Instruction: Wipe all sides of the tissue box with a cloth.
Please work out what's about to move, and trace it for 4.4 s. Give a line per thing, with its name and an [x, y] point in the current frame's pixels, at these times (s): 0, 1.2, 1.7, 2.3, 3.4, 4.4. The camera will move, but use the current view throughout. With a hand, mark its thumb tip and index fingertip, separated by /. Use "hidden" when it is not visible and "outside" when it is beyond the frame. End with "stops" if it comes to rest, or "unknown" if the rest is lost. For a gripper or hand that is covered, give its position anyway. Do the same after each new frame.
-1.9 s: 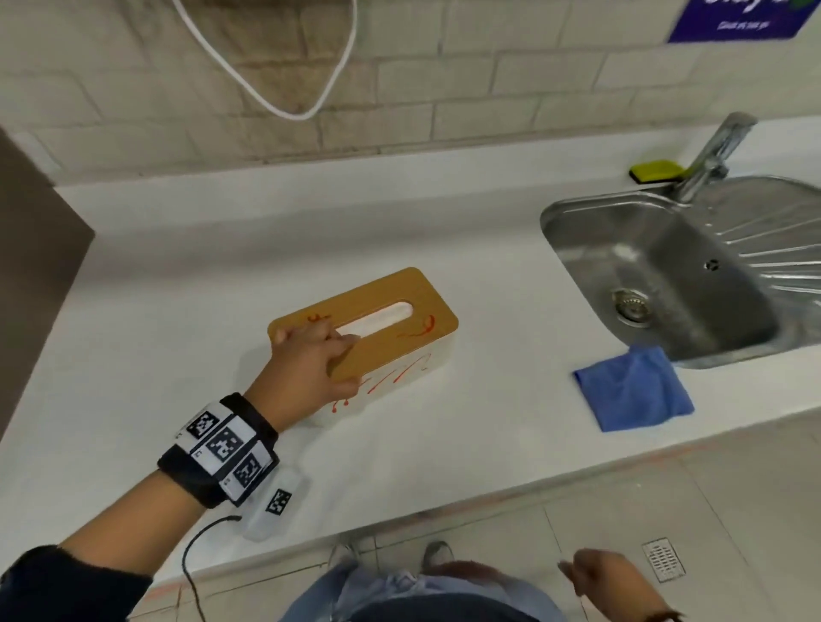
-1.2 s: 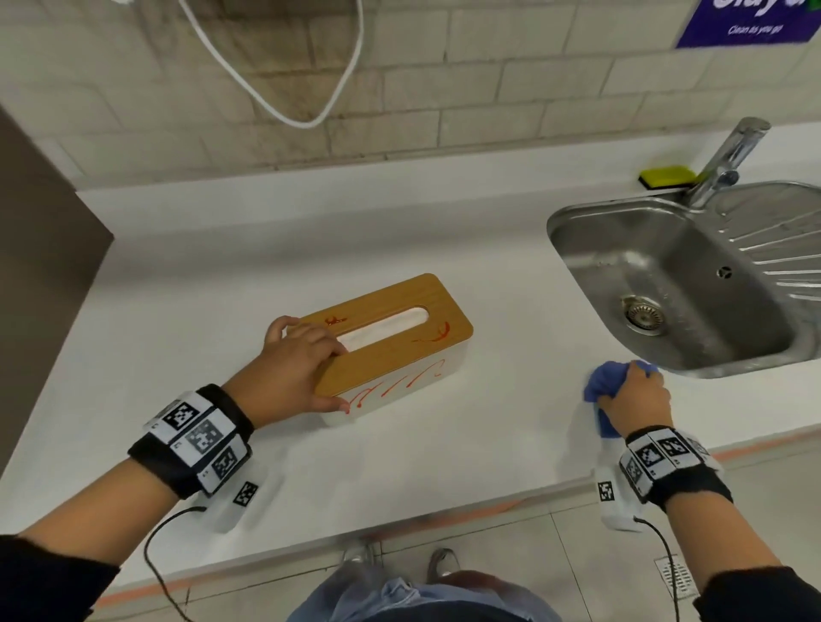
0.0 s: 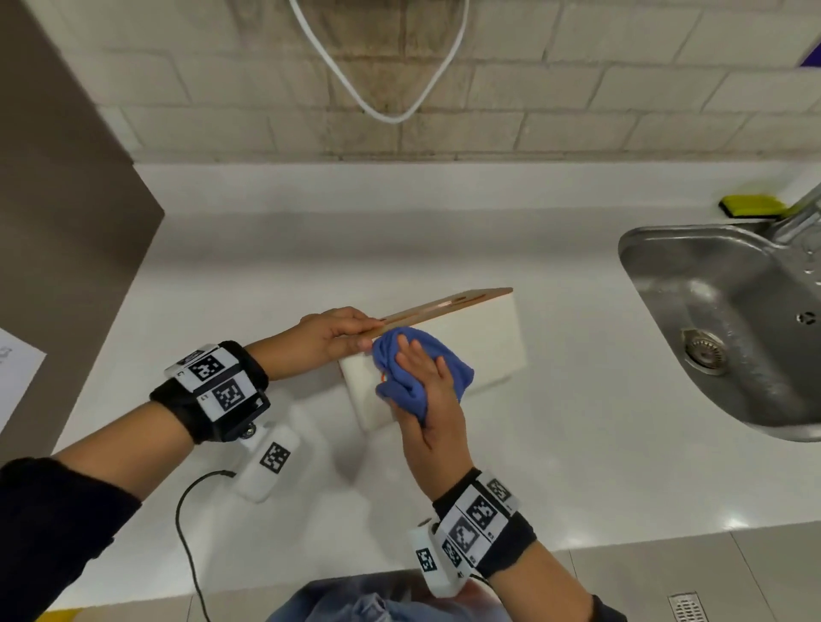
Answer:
white tissue box with wooden lid: [434, 350] [424, 346] [422, 345] [351, 358] [367, 347] [316, 325]
blue cloth: [421, 369] [487, 339] [418, 459] [551, 376] [487, 356] [408, 416]
left hand: [378, 339]/[396, 326] [376, 327]/[392, 315] [368, 363]/[393, 324] [268, 376]/[316, 311] [368, 348]/[367, 311] [284, 309]/[302, 286]
right hand: [391, 389]/[400, 342] [487, 340]/[498, 324] [434, 445]/[408, 439] [559, 382]/[549, 343] [472, 373]/[510, 351] [418, 403]/[389, 381]

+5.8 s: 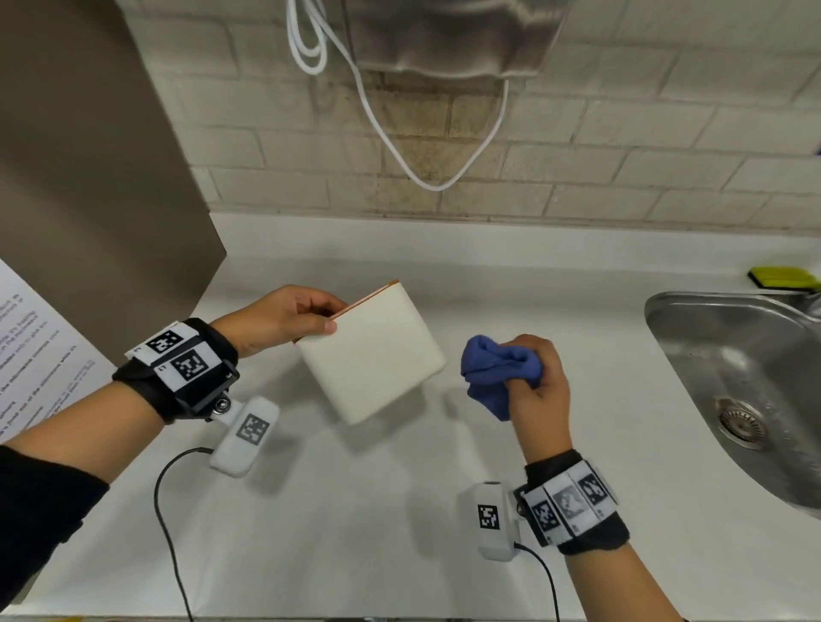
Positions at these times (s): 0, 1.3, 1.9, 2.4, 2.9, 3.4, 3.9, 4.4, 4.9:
white tissue box with wooden lid: [369, 351] [348, 398] [396, 397] [385, 387] [383, 396] [381, 398] [373, 407] [393, 412] [388, 415]
blue cloth: [496, 372] [492, 403] [411, 404] [374, 453] [412, 385] [479, 428] [430, 348] [510, 372] [461, 377]
left hand: [334, 331]/[359, 322] [370, 445]/[333, 420] [377, 393]/[374, 394] [360, 381]/[353, 390] [364, 387]/[355, 384] [356, 390]/[352, 384] [351, 396]/[355, 385] [353, 403]/[364, 393] [355, 408]/[364, 393]
right hand: [507, 372]/[503, 356] [517, 397]/[495, 381] [406, 417]/[411, 375] [401, 477]/[360, 461] [431, 402]/[402, 374] [485, 434]/[468, 416] [447, 370]/[420, 350] [522, 377]/[511, 362] [476, 373]/[477, 364]

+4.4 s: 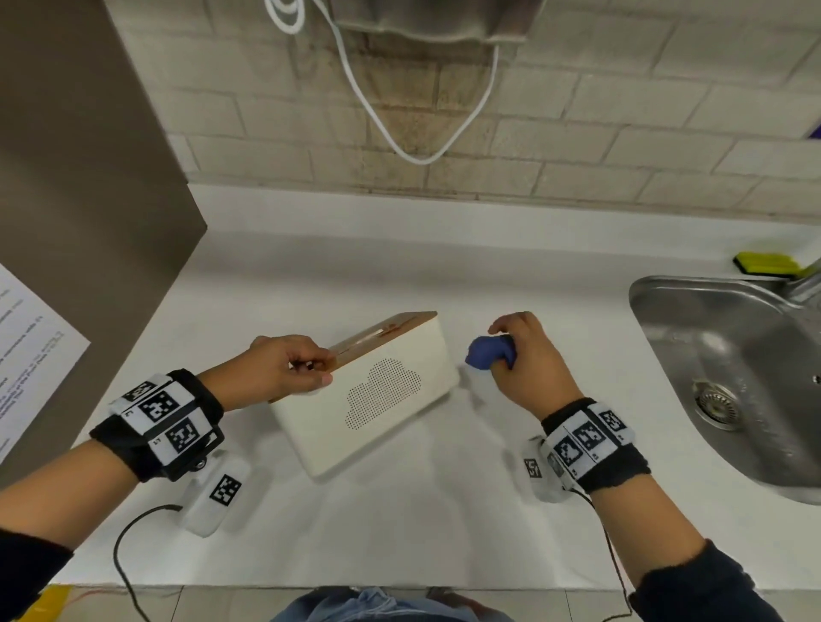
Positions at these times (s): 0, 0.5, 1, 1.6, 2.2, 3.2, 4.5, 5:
white tissue box with wooden lid: [369, 389] [364, 392] [334, 369] [323, 360] [368, 361] [349, 347] [331, 341] [413, 357]
blue cloth: [490, 351] [441, 355] [525, 364] [468, 380] [461, 341] [470, 285] [399, 349] [534, 357]
left hand: [329, 379]/[341, 369] [331, 383]/[342, 369] [265, 394]/[299, 363] [381, 418]/[355, 355] [371, 368]/[364, 329] [323, 347]/[339, 315] [298, 342]/[312, 308] [436, 379]/[399, 335]
right hand: [501, 357]/[491, 341] [455, 351]/[457, 342] [541, 354]/[523, 341] [479, 373]/[481, 362] [452, 344]/[468, 320] [495, 267]/[473, 257] [395, 348]/[382, 327] [543, 327]/[515, 337]

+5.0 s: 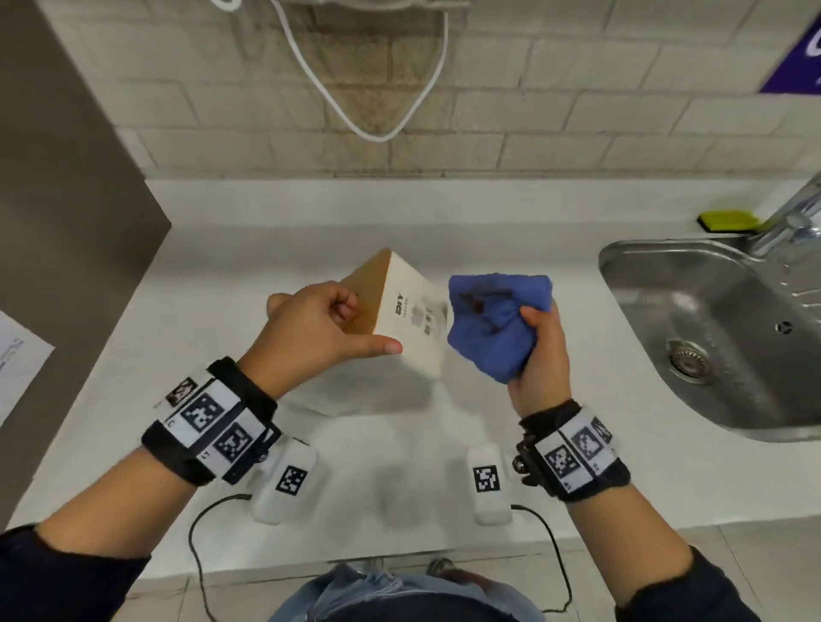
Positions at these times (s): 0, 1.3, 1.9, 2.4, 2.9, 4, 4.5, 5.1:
white tissue box with wooden lid: [378, 330] [375, 328] [332, 341] [350, 366] stops
blue cloth: [496, 321] [464, 295] [452, 341] [508, 315] [520, 318] [453, 328] [415, 342] [481, 341]
left hand: [400, 348]/[365, 311] [396, 308]/[357, 294] [361, 282]/[326, 298] [458, 381]/[395, 364] [343, 379]/[303, 292] [325, 414]/[284, 290] [337, 412]/[285, 297] [302, 427]/[276, 302]
right hand: [502, 290]/[478, 303] [447, 307]/[466, 287] [474, 337]/[459, 311] [526, 318]/[513, 306] [534, 313]/[527, 275] [456, 339]/[457, 313] [410, 361]/[412, 357] [491, 307]/[487, 297]

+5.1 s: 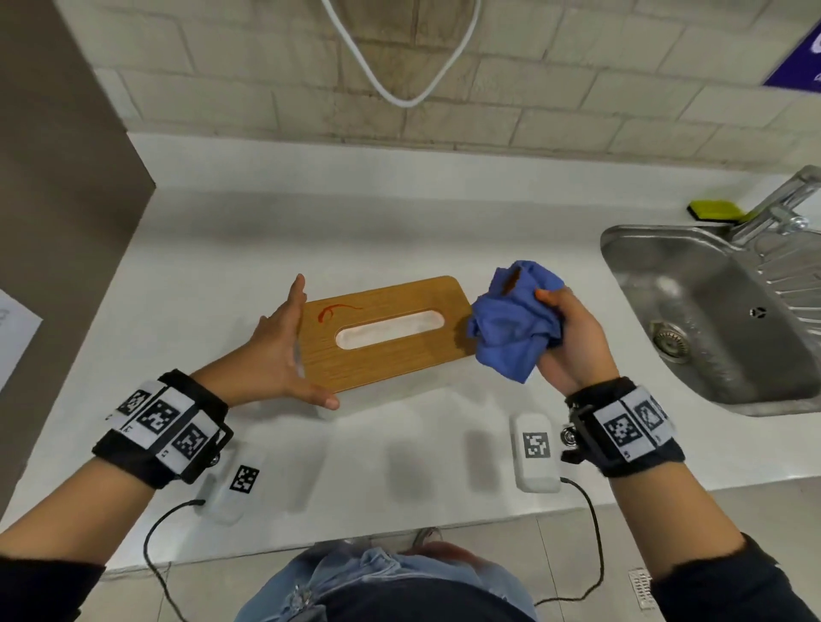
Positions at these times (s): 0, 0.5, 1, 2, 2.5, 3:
white tissue box with wooden lid: [389, 340] [387, 341] [393, 340] [369, 346] [363, 342] [387, 335]
blue cloth: [514, 319] [490, 325] [451, 253] [313, 306] [353, 253] [335, 347]
left hand: [343, 406]/[301, 275] [341, 403]/[293, 280] [342, 402]/[289, 278] [336, 391]/[262, 284] stops
right hand: [532, 286]/[517, 275] [484, 326]/[490, 324] [457, 246]/[472, 244] [324, 305]/[326, 308] [367, 249]/[356, 240] [341, 327]/[353, 319]

